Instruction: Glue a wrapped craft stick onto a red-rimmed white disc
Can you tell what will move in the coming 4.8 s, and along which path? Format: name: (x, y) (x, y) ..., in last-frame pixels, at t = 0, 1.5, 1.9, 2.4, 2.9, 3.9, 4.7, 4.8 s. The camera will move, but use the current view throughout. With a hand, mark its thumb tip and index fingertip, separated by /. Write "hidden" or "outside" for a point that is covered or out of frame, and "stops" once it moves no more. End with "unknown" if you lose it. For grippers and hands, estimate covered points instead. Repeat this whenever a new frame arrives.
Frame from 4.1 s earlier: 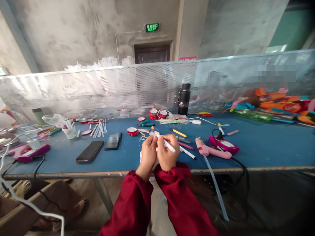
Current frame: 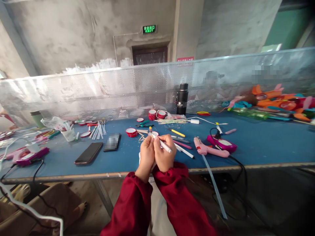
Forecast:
left hand: (156, 138)/(157, 142) (156, 137)/(158, 142) (156, 137)/(157, 142) (156, 137)/(158, 142) (156, 136)/(155, 138) (116, 131)/(115, 129) (120, 139)/(115, 133) (120, 138)/(115, 132)
right hand: (157, 137)/(158, 140) (158, 136)/(159, 140) (158, 137)/(159, 139) (158, 137)/(159, 140) (159, 135)/(160, 131) (157, 136)/(160, 132) stops

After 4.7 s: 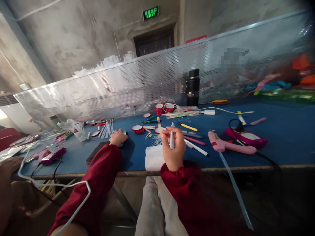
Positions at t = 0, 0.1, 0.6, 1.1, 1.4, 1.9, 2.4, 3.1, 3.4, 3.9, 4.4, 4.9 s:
left hand: (127, 137)/(122, 131) (126, 136)/(122, 130) (117, 126)/(117, 125) (116, 125)/(117, 123) (135, 129)/(137, 127) (162, 133)/(165, 131) (159, 129)/(161, 132) (159, 131)/(160, 133) (159, 131)/(162, 136) stops
right hand: (163, 133)/(167, 129) (164, 133)/(167, 129) (163, 133)/(168, 129) (163, 133)/(168, 129) (162, 133)/(167, 129) (162, 134)/(167, 129) (175, 132)/(170, 127) (165, 128)/(166, 128) (163, 132)/(166, 132) (161, 134)/(163, 137) stops

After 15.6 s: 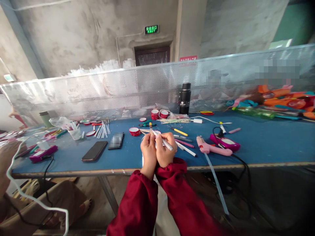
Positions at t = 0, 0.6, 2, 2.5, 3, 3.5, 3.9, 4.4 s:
white marker pen: (163, 141) (163, 141) (162, 140) (163, 141) (165, 137) (162, 136) (161, 135) (161, 134)
right hand: (159, 135)/(159, 138) (159, 135)/(159, 138) (158, 135)/(158, 137) (158, 135)/(158, 137) (161, 131)/(158, 130) (157, 133)/(159, 128) stops

